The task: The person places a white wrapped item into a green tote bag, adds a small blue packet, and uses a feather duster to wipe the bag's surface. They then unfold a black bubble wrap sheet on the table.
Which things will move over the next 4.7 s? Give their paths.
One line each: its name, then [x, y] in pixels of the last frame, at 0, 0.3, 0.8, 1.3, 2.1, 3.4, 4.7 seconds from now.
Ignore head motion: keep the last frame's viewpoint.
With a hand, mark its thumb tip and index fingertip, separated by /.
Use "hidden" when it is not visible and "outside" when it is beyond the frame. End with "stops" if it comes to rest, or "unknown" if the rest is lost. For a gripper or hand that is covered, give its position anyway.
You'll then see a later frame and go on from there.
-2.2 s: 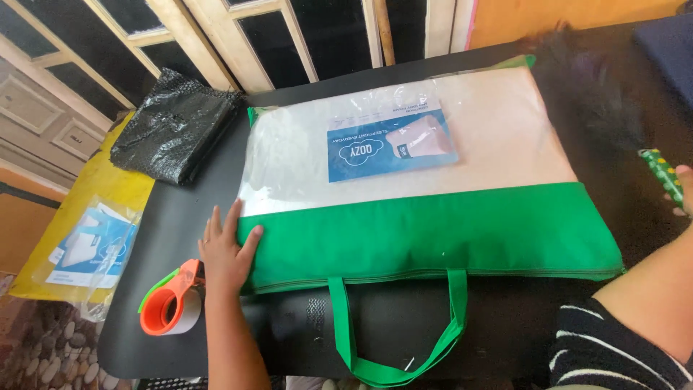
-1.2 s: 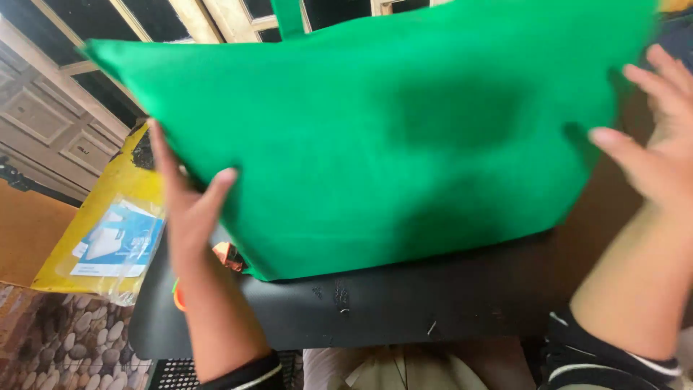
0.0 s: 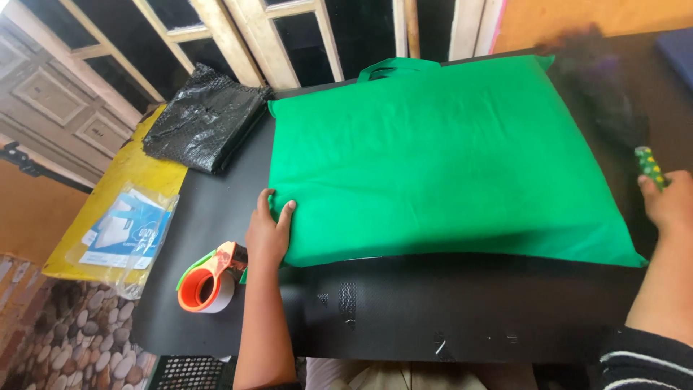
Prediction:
feather duster with green handle: [617, 114] [550, 68] [441, 76] [392, 125] [451, 88] [483, 98] [533, 127]
left hand: [290, 203]/[274, 192] [272, 206]/[266, 190] [270, 216]/[265, 199] [269, 222]/[265, 205] [269, 222]/[265, 206] [266, 225]/[264, 209] [259, 227]/[258, 211]
right hand: [646, 171]/[667, 173] [593, 138]/[592, 136] [496, 118]/[499, 102] [480, 140]/[494, 132] [505, 124]/[517, 127] [582, 114]/[584, 135] [666, 157]/[659, 179]

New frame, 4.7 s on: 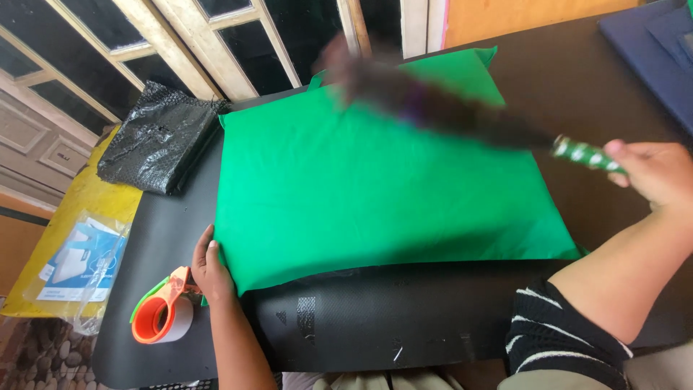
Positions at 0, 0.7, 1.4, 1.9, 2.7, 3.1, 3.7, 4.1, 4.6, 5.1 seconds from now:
green tote bag with white pillow: [374, 173] [374, 173] [374, 173] [463, 127] [537, 123] stops
feather duster with green handle: [479, 120] [464, 136] [645, 90] hidden hidden hidden hidden hidden hidden hidden
black bubble wrap sheet: [159, 138] [159, 138] [159, 138] [159, 138] [159, 138] [159, 138] [217, 104] [367, 124] [382, 178] [372, 155]
left hand: [213, 245]/[211, 229] [215, 246]/[213, 229] [219, 240]/[216, 231] [317, 214]/[303, 206] [279, 158]/[275, 148] [183, 187]/[177, 181] [278, 175]/[261, 181] [322, 200]/[293, 180] [251, 136]/[253, 108] [316, 195]/[291, 163]
right hand: [604, 141]/[601, 163] [599, 137]/[602, 161] [598, 156]/[603, 167] [602, 153]/[613, 128] [413, 204]/[407, 172] [401, 203]/[403, 194] [363, 210]/[381, 133] [377, 175]/[376, 153] [388, 321]/[369, 275] [367, 223]/[335, 198]

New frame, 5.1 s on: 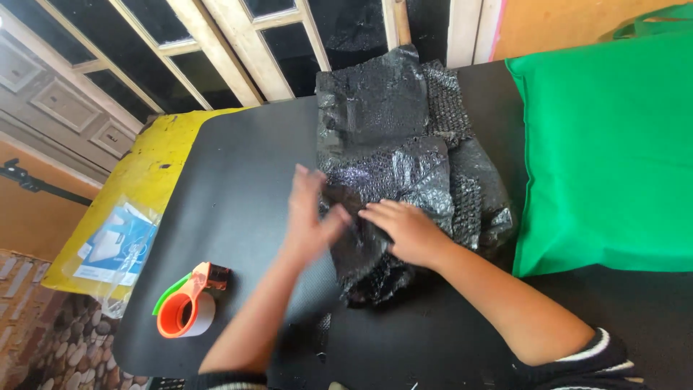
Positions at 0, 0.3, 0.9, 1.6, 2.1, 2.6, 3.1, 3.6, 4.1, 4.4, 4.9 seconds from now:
black bubble wrap sheet: [406, 173] [405, 171] [375, 180] [296, 141] [285, 192] [282, 195] [309, 202] [326, 199] [335, 202] [338, 204] [331, 204]
left hand: [343, 210]/[321, 174] [356, 244]/[360, 228] [280, 245]/[241, 205] [157, 204]/[164, 208] [163, 236]/[85, 255] [305, 270]/[300, 219] [314, 261]/[292, 215] [340, 260]/[336, 231] [343, 256]/[333, 226] [341, 255]/[333, 226] [345, 276]/[350, 271]
right hand: [394, 245]/[363, 215] [409, 234]/[407, 180] [401, 238]/[390, 234] [494, 156]/[491, 147] [486, 199]/[478, 159] [406, 211]/[404, 211] [518, 217]/[513, 213] [400, 271]/[393, 272] [439, 261]/[424, 260] [453, 255]/[438, 258] [356, 302]/[351, 292]

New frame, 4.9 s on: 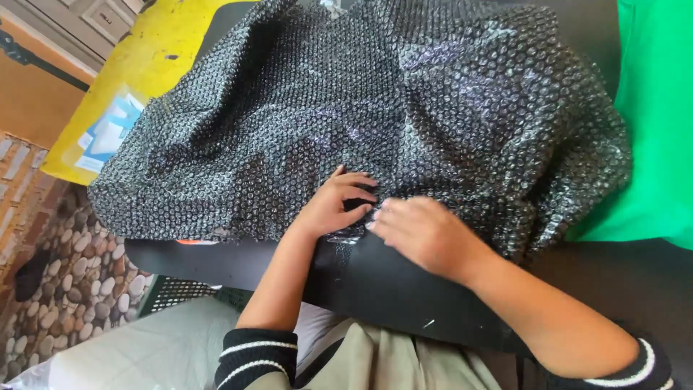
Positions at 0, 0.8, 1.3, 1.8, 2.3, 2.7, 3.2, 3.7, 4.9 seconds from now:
black bubble wrap sheet: [368, 125] [368, 133] [367, 137] [368, 139] [369, 142] [370, 141] [373, 141] [373, 133] [373, 127]
left hand: [370, 207]/[376, 203] [363, 204]/[375, 193] [364, 223]/[375, 191] [363, 227]/[374, 191] [365, 209]/[366, 203] [361, 199]/[366, 204] [361, 199]/[366, 203] [361, 229]/[365, 204] [366, 216]/[357, 206]
right hand: [384, 236]/[379, 224] [371, 232]/[374, 211] [377, 219]/[378, 220] [389, 204]/[388, 208] [400, 202]/[396, 205] [387, 216]/[384, 216] [374, 245]/[377, 236] [380, 236]/[376, 230] [412, 216]/[408, 218]

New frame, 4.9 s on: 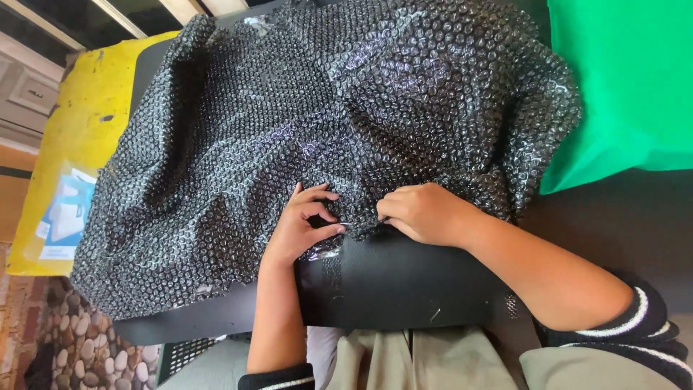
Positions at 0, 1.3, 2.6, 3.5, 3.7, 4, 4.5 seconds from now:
black bubble wrap sheet: [325, 141] [322, 144] [342, 141] [347, 153] [346, 152] [349, 153] [351, 162]
left hand: [344, 229]/[333, 222] [344, 230]/[343, 216] [269, 202]/[286, 193] [318, 266]/[314, 219] [353, 269]/[347, 241] [340, 253]/[342, 246] [342, 191]/[323, 147]
right hand: [388, 217]/[386, 220] [391, 219]/[374, 222] [444, 227]/[448, 201] [457, 238]/[457, 192] [457, 235]/[458, 191] [457, 228]/[451, 187] [625, 112]/[663, 51]

